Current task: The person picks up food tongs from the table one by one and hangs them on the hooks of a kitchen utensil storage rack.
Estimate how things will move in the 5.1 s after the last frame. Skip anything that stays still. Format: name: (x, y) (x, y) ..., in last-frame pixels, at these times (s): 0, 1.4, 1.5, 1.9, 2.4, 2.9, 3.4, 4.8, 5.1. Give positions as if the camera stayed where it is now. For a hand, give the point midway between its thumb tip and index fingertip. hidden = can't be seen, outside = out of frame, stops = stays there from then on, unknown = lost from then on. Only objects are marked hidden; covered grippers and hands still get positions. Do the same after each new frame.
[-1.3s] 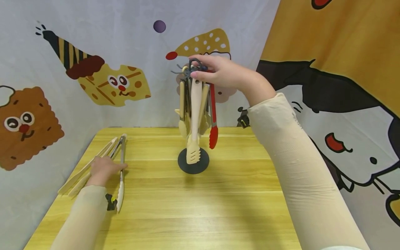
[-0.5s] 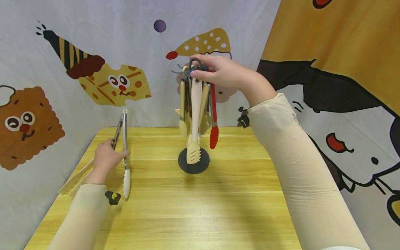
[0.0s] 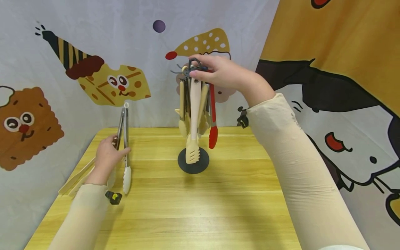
steel tongs with white tips: (123, 147) (132, 133) (133, 132) (141, 127) (150, 123) (155, 117) (161, 112) (171, 110) (172, 111)
left hand: (123, 142) (132, 132) (134, 131) (142, 127) (150, 122) (156, 117) (162, 113) (172, 112) (173, 112)

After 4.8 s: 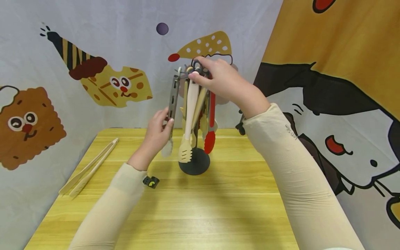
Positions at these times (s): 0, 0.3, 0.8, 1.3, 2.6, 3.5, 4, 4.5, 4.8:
steel tongs with white tips: (173, 111) (174, 111) (175, 113) (177, 113) (181, 119) stops
left hand: (174, 113) (175, 113) (176, 114) (178, 114) (181, 113) (180, 115) (167, 120) (142, 130) (128, 136)

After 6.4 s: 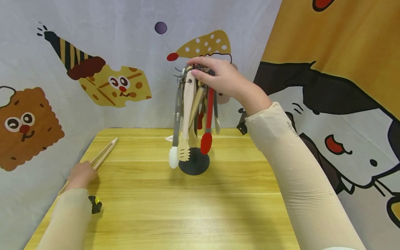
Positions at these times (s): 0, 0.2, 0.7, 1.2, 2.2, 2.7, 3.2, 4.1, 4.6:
cream plastic tongs: (91, 166) (91, 166) (93, 165) (98, 153) (114, 135) (125, 128) (137, 120) (150, 109) (157, 107)
left hand: (90, 172) (88, 173) (89, 170) (94, 158) (114, 142) (127, 137) (139, 132) (153, 124) (159, 123)

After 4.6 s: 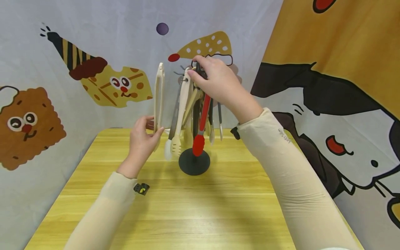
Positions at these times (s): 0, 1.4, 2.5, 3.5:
cream plastic tongs: (159, 106) (168, 105) (172, 107) (170, 108)
left hand: (160, 123) (166, 121) (171, 121) (166, 117)

